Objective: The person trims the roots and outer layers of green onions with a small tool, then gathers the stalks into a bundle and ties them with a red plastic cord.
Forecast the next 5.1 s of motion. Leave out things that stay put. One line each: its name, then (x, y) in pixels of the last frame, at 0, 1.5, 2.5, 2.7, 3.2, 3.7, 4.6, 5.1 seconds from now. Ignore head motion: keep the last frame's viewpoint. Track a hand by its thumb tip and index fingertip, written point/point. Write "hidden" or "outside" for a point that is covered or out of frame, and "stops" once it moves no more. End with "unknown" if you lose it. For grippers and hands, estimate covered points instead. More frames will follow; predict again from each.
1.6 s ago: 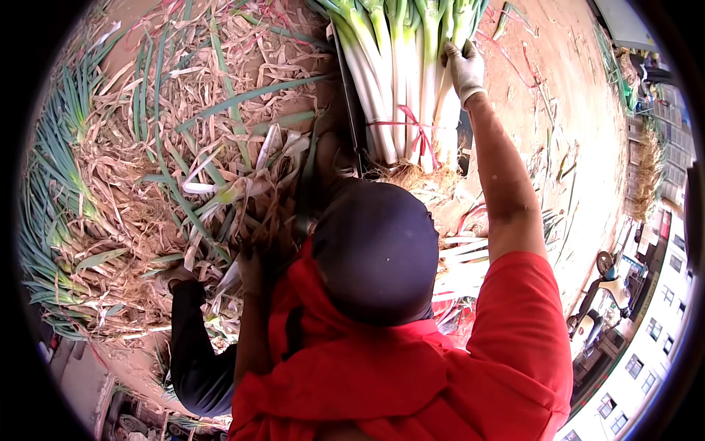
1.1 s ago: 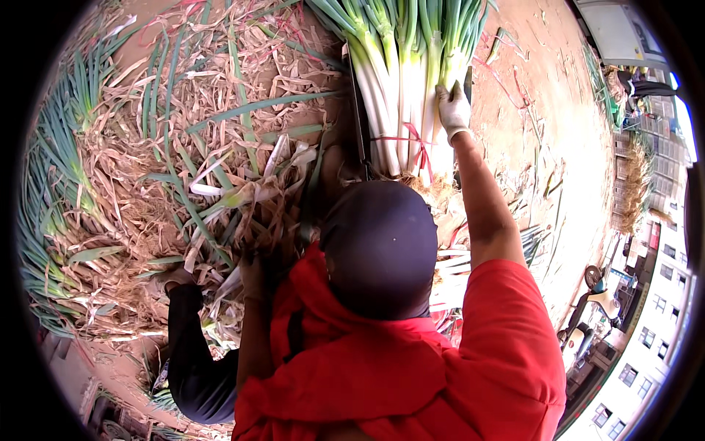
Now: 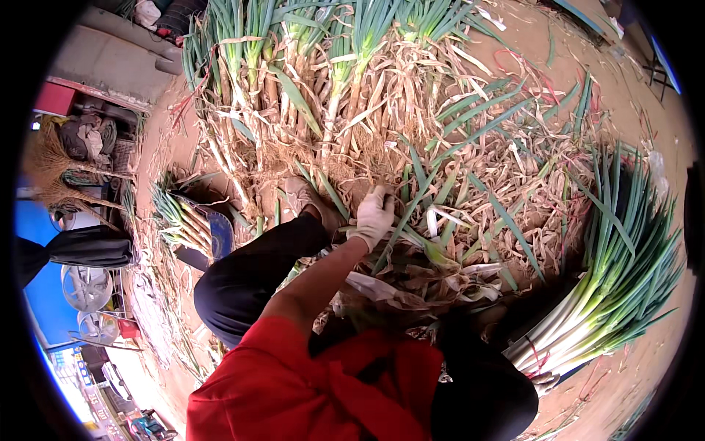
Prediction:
green onion with a long slender white stalk: (359, 75) (406, 168) (536, 195) (502, 167) (522, 249) (569, 271) (594, 270) (581, 260)
left hand: (391, 196)/(390, 189) (420, 301)/(421, 269) (446, 286)/(443, 245) (450, 254)/(456, 221) (442, 323)/(457, 314) (420, 294)/(423, 286) (535, 298)/(526, 302) (535, 289)/(537, 264)
right hand: (551, 368)/(557, 372) (569, 222)/(552, 220) (485, 238)/(493, 240) (378, 338)/(396, 331) (566, 206)/(546, 214) (638, 218)/(626, 210) (676, 236)/(665, 221) (668, 227)/(642, 180)

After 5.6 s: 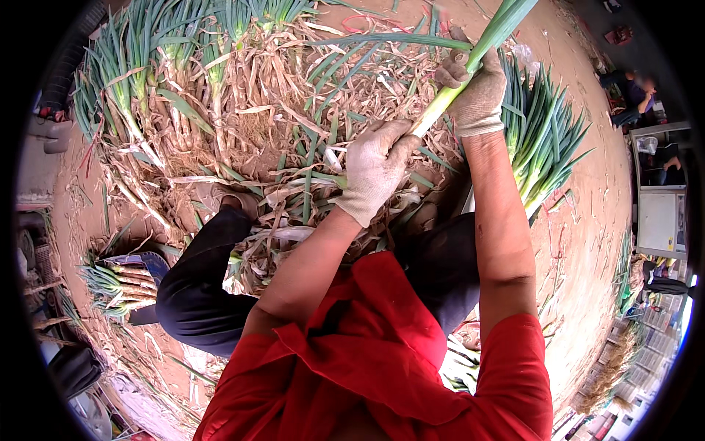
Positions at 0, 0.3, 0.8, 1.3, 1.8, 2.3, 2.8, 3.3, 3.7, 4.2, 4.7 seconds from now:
green onion with a long slender white stalk: (439, 105) (436, 105) (457, 109) (441, 99) (461, 111) (447, 67) (449, 68) (469, 69) (467, 75) (445, 109) (540, 141)
left hand: (412, 138)/(406, 127) (381, 120)/(388, 126) (320, 247)/(315, 242) (408, 165)/(398, 138) (374, 229)/(380, 211) (391, 177)/(402, 183) (385, 201)/(385, 188) (359, 253)/(362, 244) (416, 171)/(403, 151) (390, 227)/(380, 219) (325, 234)/(325, 227)
right hand: (492, 44)/(453, 31) (488, 40)/(454, 30) (491, 66)/(476, 65) (469, 58)/(453, 59) (496, 69)/(485, 71) (420, 71)/(418, 80) (423, 71)/(422, 79) (459, 58)/(457, 64) (445, 71)/(445, 78) (438, 78)/(438, 80) (601, 88)/(597, 95)

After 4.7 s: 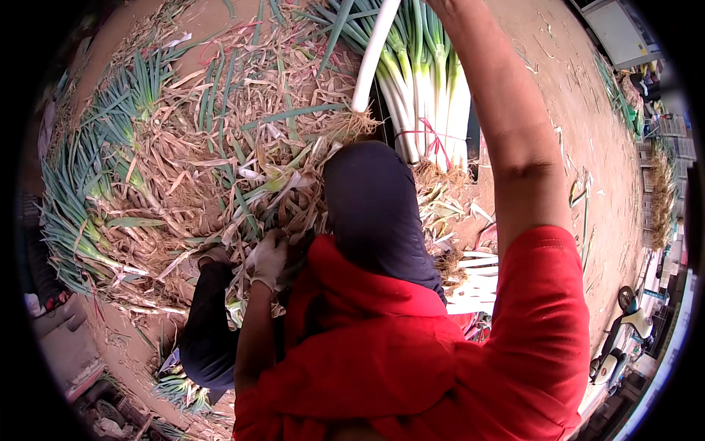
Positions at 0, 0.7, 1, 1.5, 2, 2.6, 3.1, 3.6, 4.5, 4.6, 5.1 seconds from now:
green onion with a long slender white stalk: (386, 20) (481, 70) (465, 79) (464, 85) (466, 88) (452, 92) (445, 85) (456, 87) (459, 90) hidden hidden
left hand: (283, 239)/(281, 233) (456, 157)/(454, 162) (453, 188)/(446, 185) (468, 151)/(471, 153) (462, 139)/(461, 140) (473, 197)/(467, 195) (443, 186)/(440, 186) (445, 144)/(441, 146) (435, 139)/(435, 143) (436, 132)/(435, 137) (438, 144)/(435, 147)
right hand: outside (496, 18)/(495, 20) (465, 24)/(466, 24) (463, 38)/(465, 41) (474, 38)/(475, 41) (445, 54)/(444, 58) (437, 70)/(451, 70) (442, 95)/(443, 98) (457, 58)/(456, 53) (455, 57)/(458, 48) (459, 66)/(465, 63)

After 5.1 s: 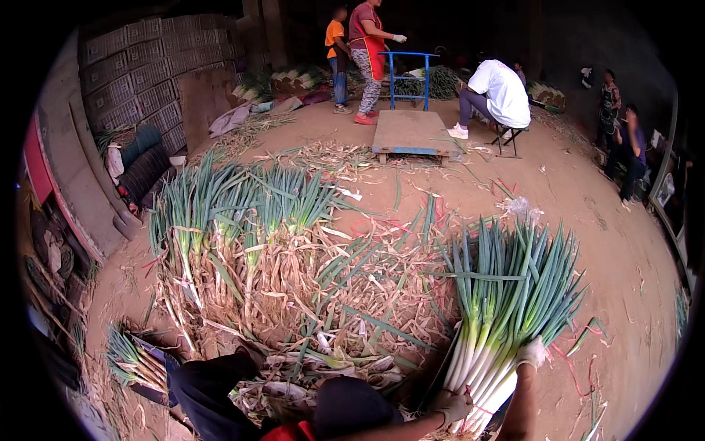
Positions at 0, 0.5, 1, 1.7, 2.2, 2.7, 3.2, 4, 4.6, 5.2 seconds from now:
left hand: (472, 404)/(469, 405) (466, 398)/(461, 402) (466, 400)/(462, 401) (466, 410)/(473, 396) (463, 420)/(467, 410) outside/(452, 435) outside (324, 361)/(330, 357) (282, 306)/(280, 305) (281, 304)/(281, 299)
right hand: (527, 344)/(535, 341) (527, 335)/(527, 337) (575, 314)/(573, 317) (512, 346)/(528, 353) (507, 348)/(536, 348) (508, 341)/(536, 338) (460, 401)/(480, 392) (462, 404)/(479, 398) (469, 399)/(483, 394) (469, 396)/(482, 392)

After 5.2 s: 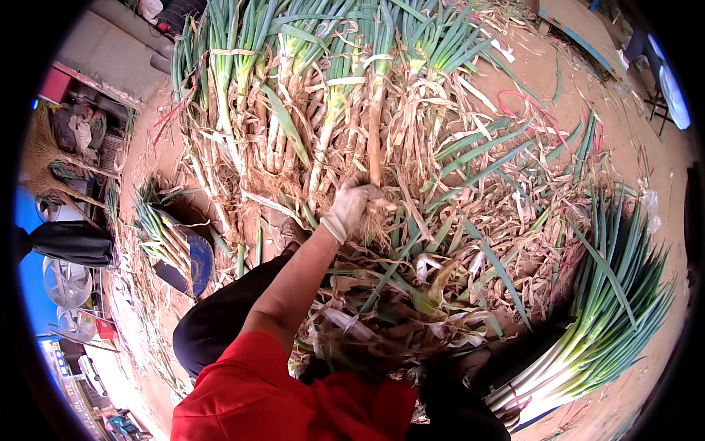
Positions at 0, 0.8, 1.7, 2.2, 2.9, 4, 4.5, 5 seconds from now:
thick green onion with a brown-skinned stalk: (379, 86) (490, 314) (566, 321) (562, 323) (596, 343) (582, 372) (582, 382) (543, 375)
left hand: (373, 192)/(374, 182) outside/(460, 429) (546, 334)/(554, 315) (530, 335)/(535, 330) (500, 344)/(506, 323) (424, 316)/(425, 303) (550, 352)/(570, 346) (532, 326)/(547, 329)
right hand: (514, 387)/(524, 388) (581, 353)/(573, 337) (621, 297)/(614, 279) (612, 287)/(605, 277) (658, 340)/(662, 309) (659, 353)/(657, 329) (659, 348)/(653, 322) (627, 333)/(606, 305)

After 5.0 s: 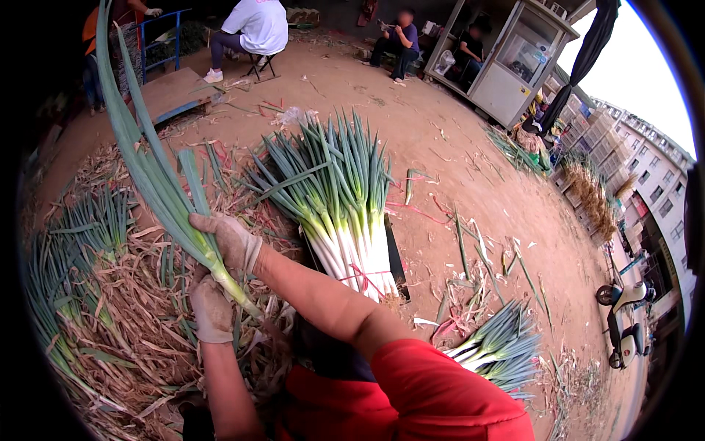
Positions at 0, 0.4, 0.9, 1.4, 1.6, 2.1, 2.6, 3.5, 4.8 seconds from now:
thick green onion with a brown-skinned stalk: (215, 265) (211, 268) (211, 257) (231, 235) (226, 247) (227, 229) (223, 237) (213, 242) (223, 228)
left hand: (208, 267)/(216, 257) (205, 276)/(214, 269) (276, 366)/(268, 367) (242, 290)/(226, 274) (249, 298)/(248, 285) (237, 284)/(221, 271) (230, 278)/(216, 267) (177, 264)/(184, 258) (231, 311)/(224, 310)
right hand: (193, 211)/(183, 224) (191, 211)/(181, 225) (205, 198)/(192, 212) (231, 183)/(220, 187) (219, 197)/(209, 200) (226, 177)/(218, 183) (226, 179)/(211, 185) (214, 186)/(194, 192) (225, 177)/(208, 183)

